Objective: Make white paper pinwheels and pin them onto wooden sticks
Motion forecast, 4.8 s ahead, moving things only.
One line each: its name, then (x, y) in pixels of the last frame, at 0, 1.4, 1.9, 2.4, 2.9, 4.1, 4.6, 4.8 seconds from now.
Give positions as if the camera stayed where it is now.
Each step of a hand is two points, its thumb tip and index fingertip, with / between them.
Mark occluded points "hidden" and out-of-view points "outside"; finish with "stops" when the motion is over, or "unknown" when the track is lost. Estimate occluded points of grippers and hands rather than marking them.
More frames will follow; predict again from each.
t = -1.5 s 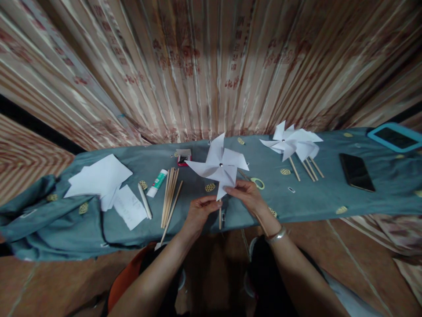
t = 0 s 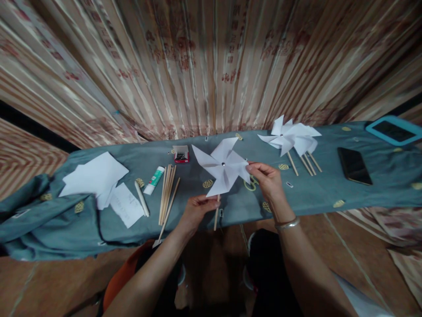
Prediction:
white paper pinwheel on a wooden stick: (223, 165) (213, 160) (214, 161) (215, 161) (227, 167) (216, 162) stops
right hand: (246, 168)/(248, 169) (227, 181)/(228, 181) (223, 185)/(223, 185) (236, 178)/(235, 182) (248, 167)/(249, 168) (230, 180)/(233, 182) (225, 184)/(225, 185) (221, 187)/(222, 187)

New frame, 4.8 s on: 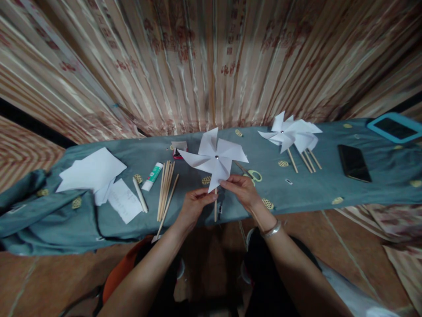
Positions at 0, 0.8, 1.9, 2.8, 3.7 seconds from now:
white paper pinwheel on a wooden stick: (216, 158) (226, 163) (215, 157) (221, 157) (244, 147)
left hand: (220, 196)/(218, 191) (224, 201)/(221, 196) (219, 196)/(216, 190) (225, 196)/(222, 191) (233, 194)/(228, 188)
right hand: (220, 183)/(221, 184) (252, 164)/(253, 166) (228, 180)/(232, 183) (221, 185)/(222, 187) (240, 174)/(241, 178)

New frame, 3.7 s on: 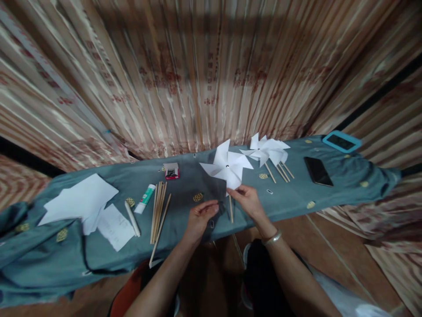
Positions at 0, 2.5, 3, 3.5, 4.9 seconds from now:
white paper pinwheel on a wooden stick: (227, 166) (251, 154) stops
square sheet of white paper: (88, 196) (61, 210) (57, 211) (92, 189) (200, 208)
right hand: (227, 189)/(228, 193) (105, 204)/(106, 207) (101, 207)/(104, 218) (120, 181)/(126, 185) (219, 213)/(216, 213)

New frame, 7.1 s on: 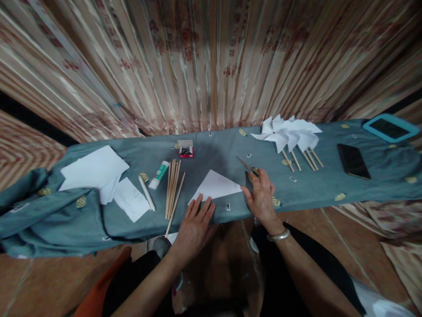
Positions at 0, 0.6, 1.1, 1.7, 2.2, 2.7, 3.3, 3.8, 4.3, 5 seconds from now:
square sheet of white paper: (216, 186) (215, 186) (238, 166) (220, 191) (216, 197) (215, 192) (214, 192) (213, 191) (213, 191) (215, 195)
left hand: (211, 223)/(215, 206) (200, 225)/(208, 208) (205, 210)/(211, 189) (211, 207)/(217, 204) (205, 215)/(210, 212) (210, 219)/(224, 204) (221, 226)/(222, 202) (220, 224)/(221, 200) (221, 224)/(221, 200) (211, 227)/(211, 203)
right hand: (243, 185)/(248, 173) (243, 185)/(240, 177) (257, 181)/(256, 183) (236, 209)/(225, 201) (238, 205)/(233, 206) (231, 195)/(229, 195) (230, 194)/(227, 191) (230, 193)/(227, 191) (228, 195)/(225, 191) (242, 195)/(239, 186)

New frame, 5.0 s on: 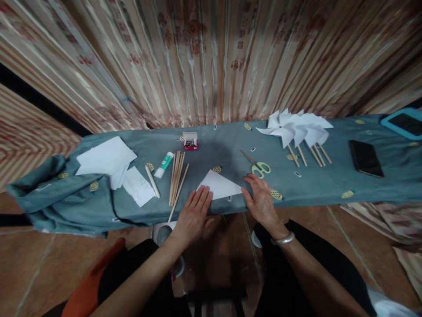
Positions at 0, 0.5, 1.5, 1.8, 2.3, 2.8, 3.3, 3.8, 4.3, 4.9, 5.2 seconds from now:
square sheet of white paper: (217, 186) (217, 186) (214, 186) (216, 184) (234, 173) (245, 177) (254, 185) (243, 186) (221, 159) (190, 139) (191, 138)
scissors with light green handles: (255, 166) (255, 166) (255, 166) (255, 166) (255, 166) (255, 166) (255, 166) (255, 166) (253, 167) (245, 189) (242, 198)
left hand: (212, 216)/(213, 193) (199, 224)/(204, 201) (194, 222)/(203, 201) (198, 218)/(202, 195) (202, 171)/(207, 170) (215, 171)/(223, 171) (234, 188)/(235, 173) (230, 180)/(225, 179) (204, 162)/(202, 157) (178, 152)/(172, 141) (179, 152)/(175, 142)
right hand: (243, 187)/(241, 179) (250, 188)/(241, 181) (227, 181)/(224, 181) (230, 180)/(228, 182) (253, 175)/(249, 175) (268, 174)/(260, 175) (276, 174)/(268, 177) (279, 162)/(270, 163) (258, 173)/(256, 170) (253, 194)/(241, 192) (245, 213)/(229, 198)

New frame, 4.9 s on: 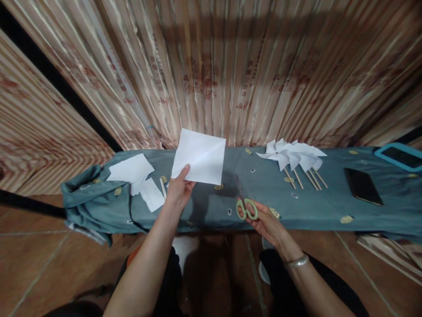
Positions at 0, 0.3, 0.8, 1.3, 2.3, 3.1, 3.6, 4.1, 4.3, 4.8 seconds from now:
square sheet of white paper: (200, 158) (201, 157) (215, 162) (217, 163) (221, 167) (224, 170) (228, 174) (230, 174) (230, 175) (223, 172)
scissors with light green handles: (243, 203) (239, 209) (240, 209) (240, 208) (240, 207) (242, 207) (243, 207) (244, 207) (243, 207) (239, 210)
left hand: (190, 166)/(187, 159) (191, 167)/(188, 160) (204, 171)/(202, 164) (205, 172)/(204, 165) (210, 174)/(207, 169) (214, 176)/(211, 172) (217, 178)/(215, 174) (218, 180)/(217, 175) (217, 180)/(216, 175) (212, 177)/(210, 172)
right hand: (247, 204)/(239, 204) (239, 217)/(228, 208) (238, 218)/(228, 207) (238, 219)/(230, 207) (237, 219)/(231, 207) (238, 218)/(232, 210) (238, 216)/(235, 215) (237, 218)/(237, 217) (236, 216)/(236, 216) (235, 224)/(231, 218)

